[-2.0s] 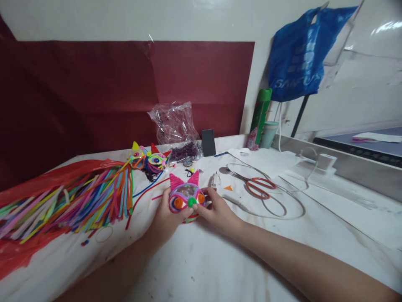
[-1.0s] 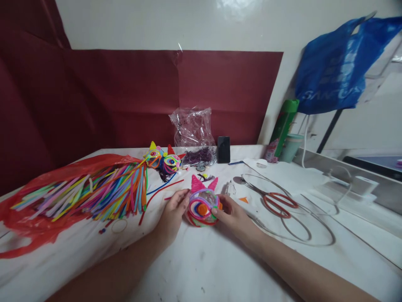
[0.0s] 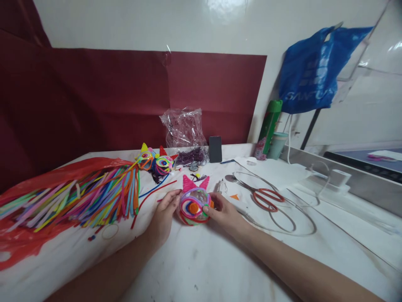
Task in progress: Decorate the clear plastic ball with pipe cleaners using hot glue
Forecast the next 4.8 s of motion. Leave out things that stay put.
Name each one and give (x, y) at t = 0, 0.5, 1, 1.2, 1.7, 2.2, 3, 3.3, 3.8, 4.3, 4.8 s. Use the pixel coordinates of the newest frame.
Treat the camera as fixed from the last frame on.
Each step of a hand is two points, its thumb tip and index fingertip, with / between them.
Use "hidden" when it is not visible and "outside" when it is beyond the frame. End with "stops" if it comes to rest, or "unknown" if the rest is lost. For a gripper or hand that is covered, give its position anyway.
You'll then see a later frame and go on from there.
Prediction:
clear ball with pink pipe cleaner cat face: (195, 205) (194, 203) (192, 200) (193, 200) (194, 200) (196, 198) (194, 200) (192, 200) (178, 191) (176, 190) (172, 188)
white hot glue gun: (219, 190) (219, 190) (219, 190) (219, 190) (219, 190) (219, 190) (219, 190) (219, 190) (219, 193) (220, 194) (212, 197)
left hand: (181, 195)/(181, 192) (182, 195)/(181, 192) (183, 194)/(184, 190) (192, 202)/(186, 189) (193, 202)/(186, 188) (194, 211)/(187, 187) (198, 207)/(183, 188) (197, 206)/(183, 188) (178, 191)/(175, 184) (178, 193)/(169, 183) (173, 188)/(166, 184)
right hand: (201, 206)/(204, 199) (200, 206)/(204, 198) (202, 203)/(201, 195) (202, 205)/(202, 195) (200, 210)/(202, 194) (200, 209)/(204, 194) (199, 211)/(203, 195) (199, 209)/(202, 192) (232, 202)/(232, 196) (234, 205)/(229, 201) (215, 207)/(213, 208)

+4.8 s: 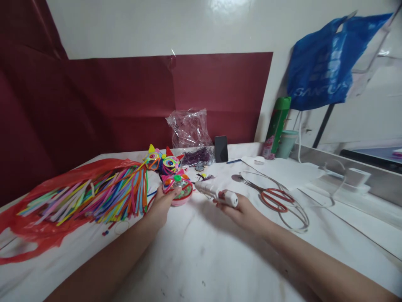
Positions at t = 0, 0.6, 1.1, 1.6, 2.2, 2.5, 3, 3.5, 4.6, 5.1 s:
white hot glue gun: (218, 195) (210, 205) stops
right hand: (221, 205)/(219, 207) (217, 220)/(216, 219) stops

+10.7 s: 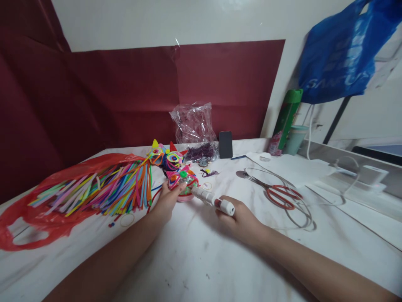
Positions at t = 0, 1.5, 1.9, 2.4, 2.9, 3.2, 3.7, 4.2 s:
clear ball with pink pipe cleaner cat face: (183, 182) (183, 182) (183, 182) (183, 183) (187, 185) (200, 193) (205, 195) (205, 195)
white hot glue gun: (215, 200) (214, 202) (215, 202) (227, 185) (224, 197) (229, 196) stops
left hand: (185, 183)/(177, 181) (184, 182)/(177, 181) (184, 183)/(177, 181) (183, 182)/(176, 180) (188, 185)/(181, 180) (200, 193)/(190, 183) (204, 196)/(194, 186) (205, 197)/(196, 186)
right hand: (221, 213)/(223, 217) (219, 212)/(223, 217) (220, 211)/(224, 216) (231, 194)/(231, 196) (234, 205)/(230, 202) (221, 201)/(214, 200) (218, 204)/(215, 208) (219, 203)/(216, 209)

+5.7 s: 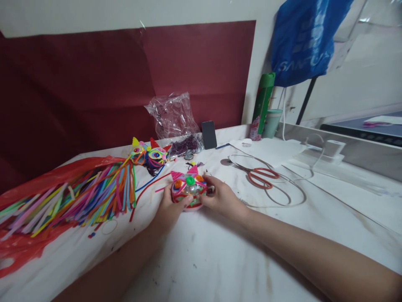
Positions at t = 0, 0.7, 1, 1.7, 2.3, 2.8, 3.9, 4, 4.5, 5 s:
left hand: (190, 195)/(179, 182) (190, 195)/(179, 182) (190, 195)/(179, 182) (193, 201)/(182, 181) (177, 187)/(183, 180) (191, 194)/(183, 183) (183, 187)/(179, 182) (182, 188)/(178, 182) (191, 197)/(178, 185) (191, 197)/(179, 186)
right hand: (199, 197)/(198, 179) (199, 198)/(200, 176) (199, 197)/(199, 177) (200, 196)/(201, 177) (202, 193)/(200, 180) (200, 198)/(199, 180) (214, 181)/(211, 184) (212, 181)/(208, 184) (195, 197)/(201, 186) (195, 195)/(201, 184)

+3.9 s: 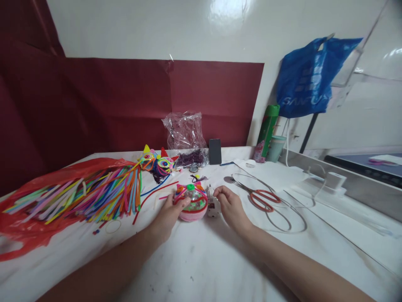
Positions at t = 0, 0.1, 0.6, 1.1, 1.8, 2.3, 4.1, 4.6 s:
clear ball with pink pipe cleaner cat face: (192, 201) (190, 201) (192, 206) (192, 205) (191, 202) (193, 202) (170, 185) hidden
left hand: (189, 197)/(184, 191) (188, 197)/(183, 191) (196, 207)/(184, 194) (197, 207)/(185, 195) (191, 201)/(184, 192) (195, 203)/(185, 193) (166, 184)/(167, 178) unknown
right hand: (219, 195)/(215, 197) (216, 194)/(213, 197) (199, 207)/(205, 198) (199, 206)/(206, 196) (209, 197)/(209, 200) (201, 208)/(205, 190) (224, 198)/(223, 200) (221, 208)/(223, 201)

